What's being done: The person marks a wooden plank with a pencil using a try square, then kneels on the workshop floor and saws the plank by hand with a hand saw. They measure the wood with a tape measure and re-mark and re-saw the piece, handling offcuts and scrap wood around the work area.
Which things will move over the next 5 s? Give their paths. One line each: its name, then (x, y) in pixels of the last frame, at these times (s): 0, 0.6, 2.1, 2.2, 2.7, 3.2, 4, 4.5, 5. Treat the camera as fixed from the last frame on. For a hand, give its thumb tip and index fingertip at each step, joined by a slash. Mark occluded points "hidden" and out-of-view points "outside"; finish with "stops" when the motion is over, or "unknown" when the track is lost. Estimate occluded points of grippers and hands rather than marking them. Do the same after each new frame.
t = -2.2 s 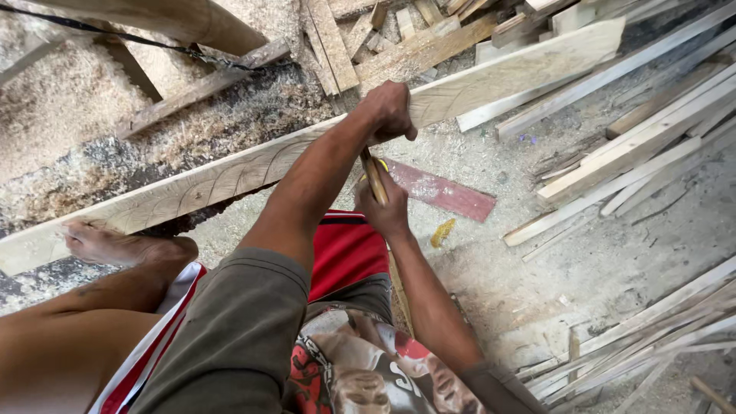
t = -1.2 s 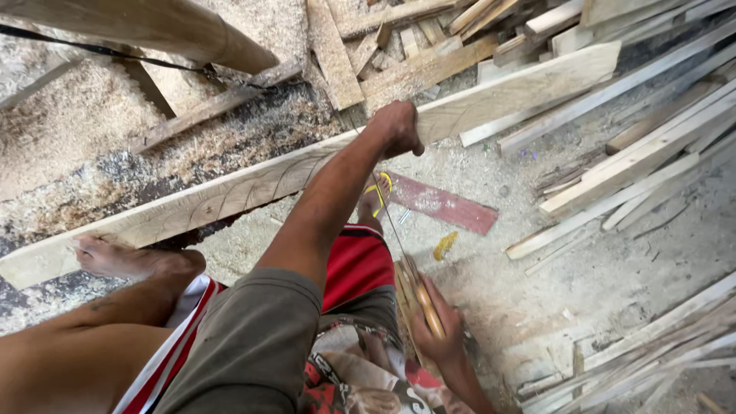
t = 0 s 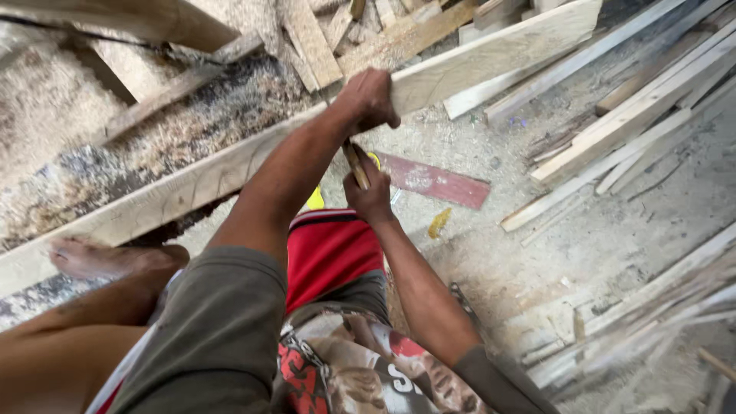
hand saw with wooden handle: (351, 155) (376, 216) (468, 239) (463, 259) (396, 312) (339, 335) outside outside outside
shorter pale wooden plank piece: (471, 63) (443, 58) (455, 258) (450, 267) (369, 322) (271, 374) outside outside outside
left hand: (395, 127)/(384, 108) (404, 121)/(381, 112) (404, 262)/(401, 221) (395, 270)/(392, 225) (328, 308)/(321, 276) (262, 350)/(256, 323) (6, 361)/(20, 337) outside (180, 239)/(149, 197)
right hand: (347, 161)/(351, 128) (386, 267)/(395, 237) (471, 216)/(466, 227) (466, 239)/(462, 244) (407, 288)/(399, 294) (316, 336)/(349, 318) (32, 341)/outside outside (163, 256)/(166, 234)

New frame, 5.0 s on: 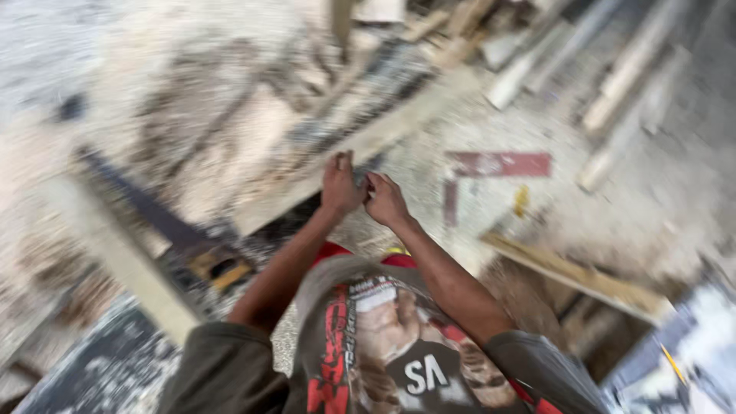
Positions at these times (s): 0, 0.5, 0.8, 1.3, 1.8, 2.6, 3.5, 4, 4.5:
longer pale wooden plank piece: (357, 149) (412, 118) (378, 137) (461, 207) (607, 314) (585, 320) (570, 301) stops
yellow pencil: (674, 366) (674, 366) (674, 366) (674, 366) (674, 366) (674, 366) (674, 366) (669, 372) outside
left hand: (369, 178)/(349, 144) (416, 151)/(395, 95) (410, 142)/(405, 100) (513, 228)/(534, 192) (577, 324)/(611, 300) (585, 338)/(613, 314) (557, 308)/(545, 302) (587, 356)/(579, 349) (583, 388)/(576, 381)
right hand: (363, 188)/(363, 170) (465, 173)/(476, 161) (472, 172)/(482, 166) (557, 229)/(573, 255) (633, 329)/(663, 355) (619, 338)/(629, 343) (613, 333)/(611, 331) (647, 363)/(654, 355) (629, 412)/outside

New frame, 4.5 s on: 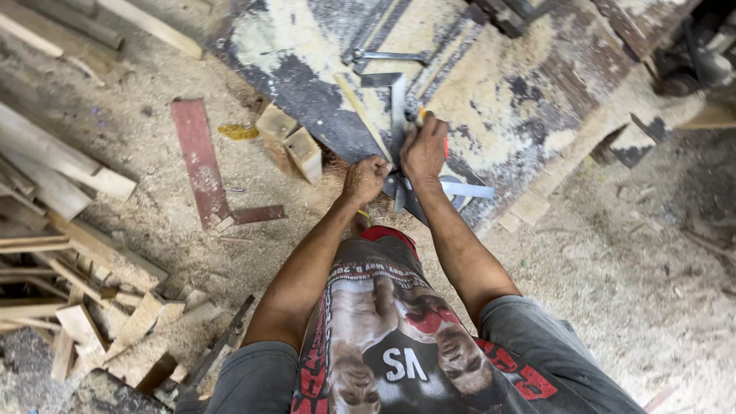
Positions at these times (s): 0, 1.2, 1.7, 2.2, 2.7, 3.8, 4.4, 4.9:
yellow pencil: (422, 115) (225, 413) outside outside outside outside outside (92, 397)
black, orange and blue tape measure: (443, 147) outside outside outside outside outside outside outside
left hand: (390, 165)/(386, 166) outside/(242, 407) outside outside outside outside outside outside
right hand: (405, 125)/(426, 108) (238, 405)/(232, 397) outside outside outside outside outside (110, 391)/(113, 382)

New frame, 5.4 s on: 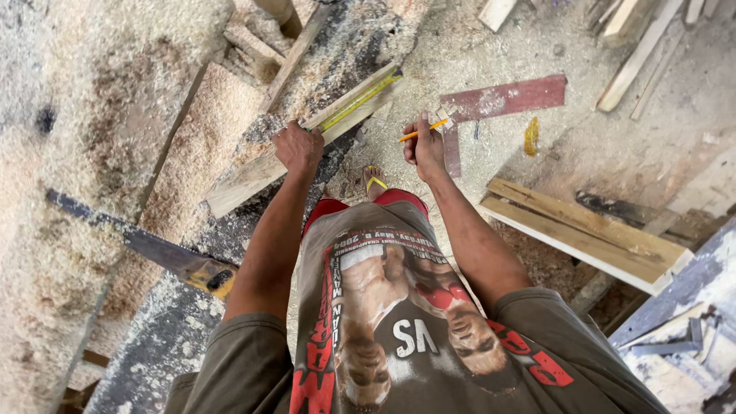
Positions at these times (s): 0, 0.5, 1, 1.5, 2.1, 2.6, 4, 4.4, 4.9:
yellow pencil: (422, 130) (299, 158) (267, 174) (273, 175) (271, 178) (271, 177) (351, 186) (462, 241) (596, 348)
black, orange and blue tape measure: (304, 135) (225, 187) (193, 209) (222, 193) (226, 191) (227, 190) (323, 202) (449, 240) (607, 347)
left hand: (320, 127)/(298, 127) (248, 174)/(225, 179) (217, 196)/(195, 205) (244, 178)/(212, 181) (244, 179)/(216, 185) (243, 180)/(218, 185) (348, 172)/(333, 185) (459, 223)/(446, 227) (597, 327)/(568, 308)
right hand: (423, 104)/(402, 125) (276, 167)/(276, 161) (246, 175)/(248, 169) (252, 173)/(254, 169) (249, 175)/(251, 172) (251, 176)/(253, 172) (332, 182)/(340, 177) (440, 237)/(453, 224) (592, 326)/(599, 351)

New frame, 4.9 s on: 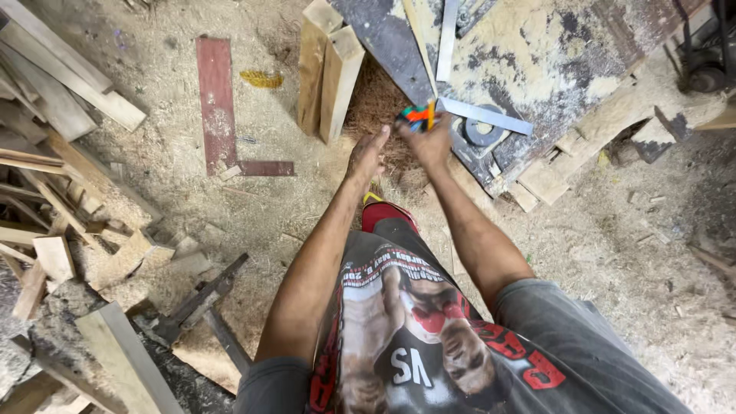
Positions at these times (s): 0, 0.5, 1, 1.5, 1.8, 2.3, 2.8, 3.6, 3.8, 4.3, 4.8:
shorter pale wooden plank piece: (136, 370) (136, 370) (136, 370) (136, 370) (136, 370) (160, 391) (153, 400) (174, 381) (172, 385) (170, 389) (162, 389)
yellow pencil: (431, 114) (452, 60) (422, 20) (174, 219) (133, 340) (129, 331) (104, 364) (101, 335) (88, 336) (75, 331) (110, 342)
black, orange and blue tape measure: (415, 116) (478, 71) (465, 69) stops
metal try square with dark handle: (449, 32) (449, 32) outside (127, 247) (103, 383) (101, 374) outside (73, 376) (56, 376) (46, 373) (91, 382)
left hand: (390, 123)/(384, 132) (394, 104)/(392, 117) (331, 110)/(336, 127) (169, 242)/(194, 235) (133, 390)/(168, 366) (106, 404)/(186, 405) (125, 396)/outside (175, 378)/(147, 386) (135, 388)/(140, 398) (118, 375)/(129, 382) (89, 406)/outside
right hand: (397, 120)/(441, 105) (444, 64)/(462, 42) (421, 32)/(425, 21) (173, 233)/(175, 225) (140, 357)/(138, 348) (133, 343)/(133, 334) (110, 375)/(112, 369) (110, 350)/(116, 343) (95, 351)/(104, 345) (83, 348)/(90, 341) (121, 357)/(130, 349)

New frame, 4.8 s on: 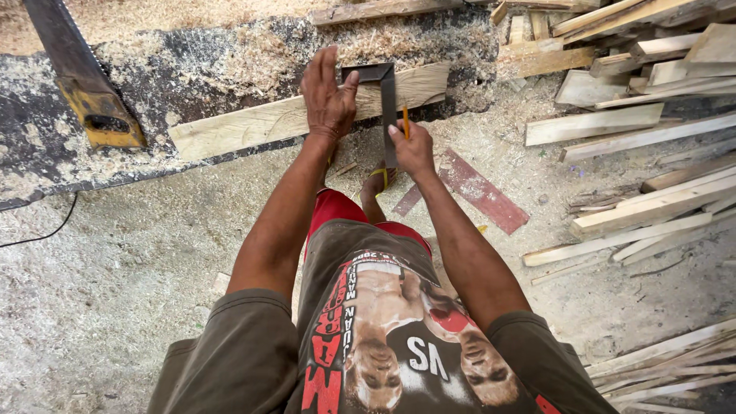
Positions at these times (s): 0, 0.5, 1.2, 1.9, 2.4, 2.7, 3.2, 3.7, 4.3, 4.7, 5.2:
yellow pencil: (406, 121) (429, 122) (404, 120) (404, 117) (405, 105) (413, 159) (457, 198) (460, 384) outside stops
metal try square with dark handle: (388, 94) (381, 97) (381, 96) (382, 96) (382, 98) (386, 107) (444, 176) (469, 377) outside outside outside
left hand: (363, 59)/(339, 25) (380, 78)/(361, 51) (383, 80)/(360, 47) (384, 83)/(361, 49) (385, 80)/(362, 48) (384, 79)/(365, 50) (423, 138)/(425, 118) (445, 324)/(474, 315) (407, 394)/(420, 389) (416, 380)/(427, 372) (435, 296)/(433, 293)
right hand: (384, 116)/(384, 124) (421, 98)/(409, 109) (387, 112)/(388, 86) (385, 105)/(386, 79) (384, 94)/(382, 70) (398, 152)/(396, 136) (423, 184)/(446, 171) (435, 336)/(433, 339) outside outside (434, 315)/(434, 311)

